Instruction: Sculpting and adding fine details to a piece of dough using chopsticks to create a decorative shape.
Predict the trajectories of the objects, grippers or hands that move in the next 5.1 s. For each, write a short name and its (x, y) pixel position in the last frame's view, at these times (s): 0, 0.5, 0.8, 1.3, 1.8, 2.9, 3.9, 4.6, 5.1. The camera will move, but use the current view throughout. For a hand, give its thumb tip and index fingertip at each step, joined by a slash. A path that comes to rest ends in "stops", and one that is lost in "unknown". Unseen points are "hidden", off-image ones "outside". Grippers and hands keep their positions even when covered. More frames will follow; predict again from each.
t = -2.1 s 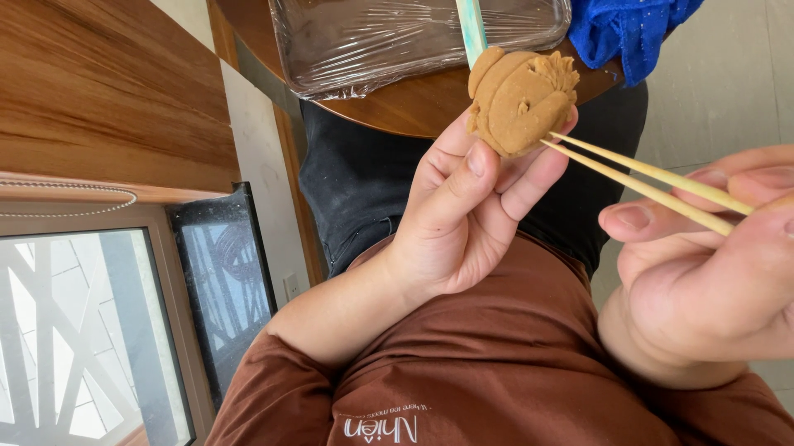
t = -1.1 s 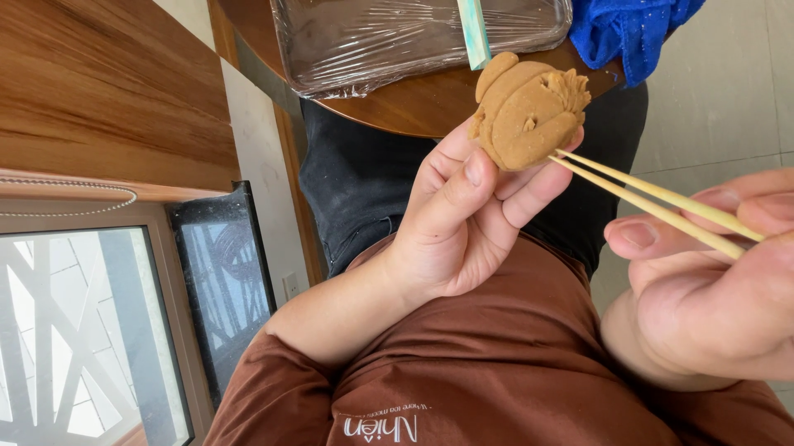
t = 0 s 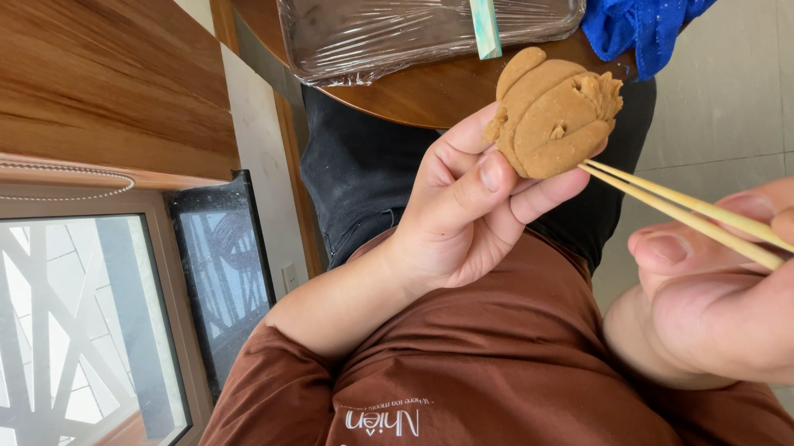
sculpted brown dough figure: (553, 114) (553, 110) (553, 109) (556, 109) (550, 110) (484, 100) (478, 130) (491, 96) (476, 102)
pair of pointed bamboo chopsticks: (722, 228) (728, 221) (731, 220) (735, 220) (737, 221) (792, 44) outside (744, 166) (764, 177)
left hand: (499, 170)/(550, 94) (503, 165)/(545, 90) (505, 163)/(545, 88) (508, 164)/(544, 86) (506, 165)/(543, 91) (466, 142)/(472, 81) (453, 166)/(449, 104) (463, 143)/(483, 77) (425, 127)/(498, 97)
right hand: (759, 218)/(727, 284) outside/(765, 237) outside/(760, 246) outside/(735, 272) outside/(773, 237) outside/(776, 18) outside outside/(783, 157) outside

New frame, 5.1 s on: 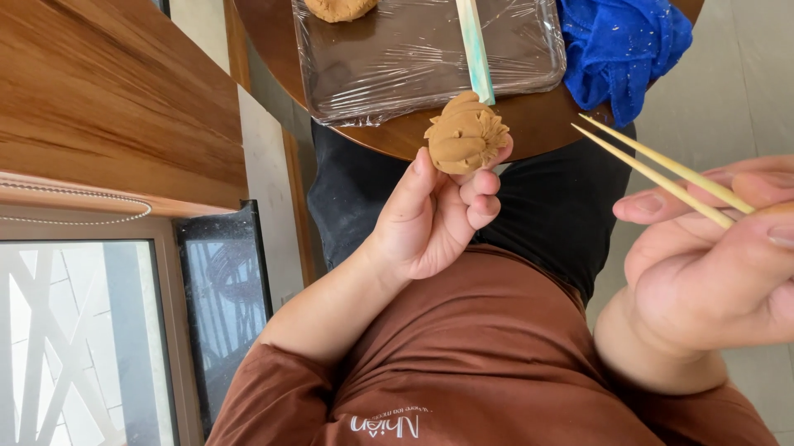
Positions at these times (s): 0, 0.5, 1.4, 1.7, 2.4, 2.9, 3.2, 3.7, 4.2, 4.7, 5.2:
sculpted brown dough figure: (466, 135) (468, 146) (475, 148) (477, 147) (480, 151) (462, 169) (500, 157) (499, 177) (503, 181) stops
pair of pointed bamboo chopsticks: (700, 196) (652, 243) (645, 230) (644, 237) (639, 238) (726, 108) (741, 214) (633, 259) (632, 266) stops
left hand: (422, 155)/(486, 132) (421, 165)/(510, 156) (428, 166)/(517, 162) (428, 164)/(517, 161) (431, 167)/(517, 159) (448, 214)/(432, 135) (502, 206)/(455, 135) (505, 214)/(458, 162) (509, 218)/(461, 168) stops
right hand: outside/(734, 186) (737, 262)/(689, 243) (718, 230)/(673, 215) (717, 237)/(670, 221) (705, 241)/(669, 224) (775, 90)/(736, 89) outside/(712, 236) (732, 315)/(685, 251) (715, 319)/(676, 263) (707, 310)/(666, 259) (706, 313)/(664, 259)

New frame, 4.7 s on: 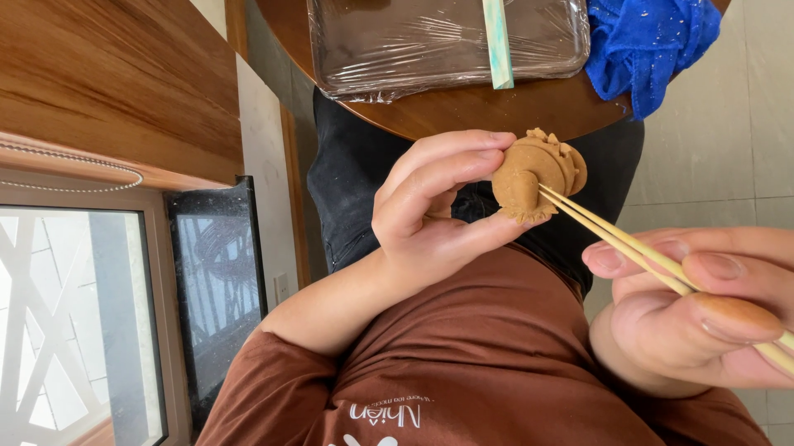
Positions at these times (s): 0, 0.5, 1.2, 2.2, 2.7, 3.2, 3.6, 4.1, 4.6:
sculpted brown dough figure: (537, 175) (538, 175) (536, 172) (523, 164) (526, 166) (521, 154) (520, 159) (520, 161) (523, 166)
pair of pointed bamboo chopsticks: (667, 271) (669, 271) (668, 273) (705, 281) (682, 251) (690, 246) (672, 250) (668, 251) (667, 254)
left hand: (544, 216)/(495, 162) (544, 216)/(495, 162) (545, 208)/(491, 154) (536, 199)/(477, 148) (536, 194)/(479, 155) (536, 183)/(476, 151) (532, 181)/(473, 165) (536, 180)/(473, 171) (532, 189)/(479, 170)
right hand: (761, 326)/(706, 267) (759, 329)/(705, 266) (768, 333)/(704, 266) (782, 310)/(743, 290) (627, 202)/(610, 213) (759, 244)/(732, 253) (757, 238)/(692, 239) (746, 243)/(682, 244) (744, 244)/(682, 240)

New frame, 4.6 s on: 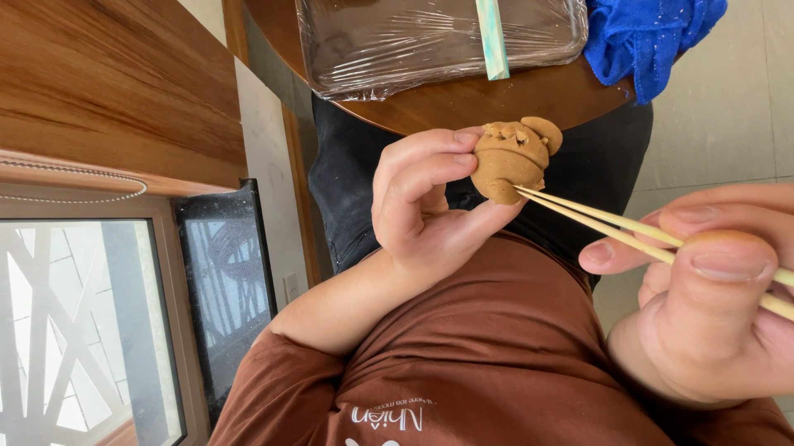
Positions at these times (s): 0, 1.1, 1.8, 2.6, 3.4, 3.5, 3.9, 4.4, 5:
sculpted brown dough figure: (514, 160) (515, 168) (518, 171) (521, 170) (519, 166) (520, 165) (508, 145) (524, 132) (598, 57)
pair of pointed bamboo chopsticks: (666, 247) (666, 251) (670, 251) (677, 250) (676, 254) (676, 253) outside (748, 102) outside
left hand: (526, 182)/(467, 167) (531, 188)/(463, 174) (535, 194)/(466, 177) (533, 188)/(470, 177) (532, 184)/(472, 175) (532, 183)/(473, 174) (526, 173)/(469, 139) (537, 157)/(498, 117) (595, 87)/(566, 40)
right hand: (746, 234)/(683, 231) (745, 235)/(682, 245) (744, 246)/(707, 261) (753, 238)/(713, 252) (764, 239)/(724, 262) (761, 234)/(727, 262) outside (752, 65)/(725, 79) outside/(771, 278)

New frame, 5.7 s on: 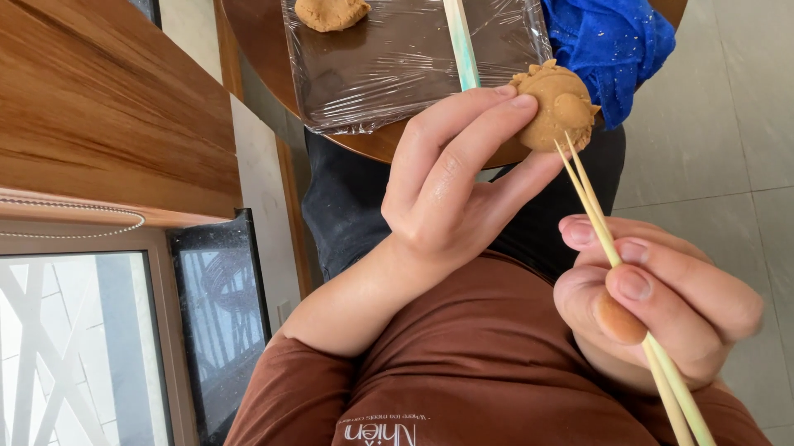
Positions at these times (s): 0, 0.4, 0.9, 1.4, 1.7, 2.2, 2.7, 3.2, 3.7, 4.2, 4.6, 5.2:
sculpted brown dough figure: (556, 108) (555, 111) (555, 112) (550, 110) (550, 111) (517, 104) (522, 133) (522, 149) (529, 169) (521, 182) (518, 198) (511, 213)
pair of pointed bamboo chopsticks: (630, 291) (626, 286) (628, 286) (652, 293) (701, 259) (741, 217) (606, 226) (597, 221) (611, 227) (614, 217) (617, 220) (604, 217)
left hand: (565, 136)/(519, 108) (564, 142)/(517, 110) (566, 144)/(517, 112) (562, 136)/(510, 109) (565, 134)/(511, 107) (523, 151)/(479, 86) (525, 179)/(486, 114) (528, 201)/(487, 134) (466, 189)/(486, 155) (486, 205)/(479, 168) (489, 232)/(496, 138) (491, 257)/(499, 135)
right hand: (625, 323)/(632, 274) (623, 322)/(635, 270) (621, 317)/(636, 266) (671, 348)/(680, 284) (779, 301)/(718, 265) outside/(757, 207) (602, 195)/(538, 176) (594, 197)/(540, 171) (606, 208)/(554, 185) (601, 202)/(559, 223) (601, 210)/(525, 208) (587, 213)/(519, 194)

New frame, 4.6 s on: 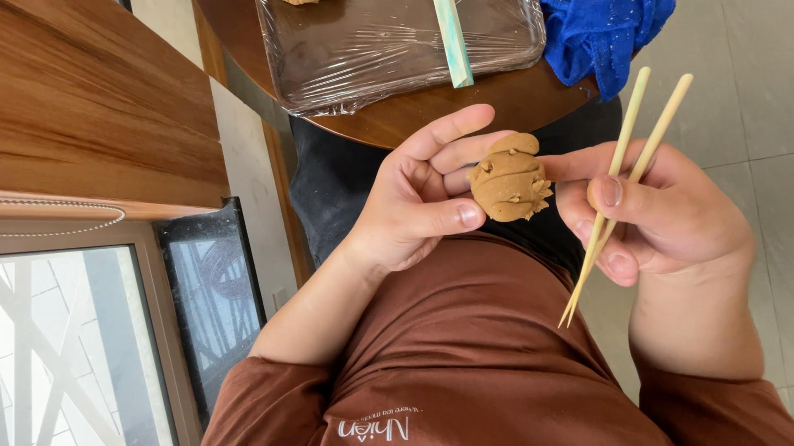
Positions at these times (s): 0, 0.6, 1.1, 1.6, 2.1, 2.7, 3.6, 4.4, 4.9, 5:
sculpted brown dough figure: (510, 178) (503, 194) (499, 195) (481, 175) (473, 143) (464, 164) (474, 176) stops
pair of pointed bamboo chopsticks: (615, 198) (601, 196) (599, 191) (652, 171) (660, 222) (668, 201) (651, 212) (643, 216) stops
left hand: (479, 216)/(486, 114) (482, 243)/(488, 110) (486, 247)/(482, 116) (479, 226)/(463, 103) (486, 192)/(434, 88) (470, 210)/(429, 97) (469, 227)/(449, 98) (475, 230)/(440, 101) stops
right hand: (598, 189)/(518, 188) (583, 192)/(511, 174) (577, 190)/(499, 166) (629, 161)/(589, 170) (582, 187)/(572, 223) (710, 202)/(689, 212) (675, 207)/(660, 216) (679, 212)/(669, 221) (683, 207)/(676, 215) (683, 207)/(677, 215)

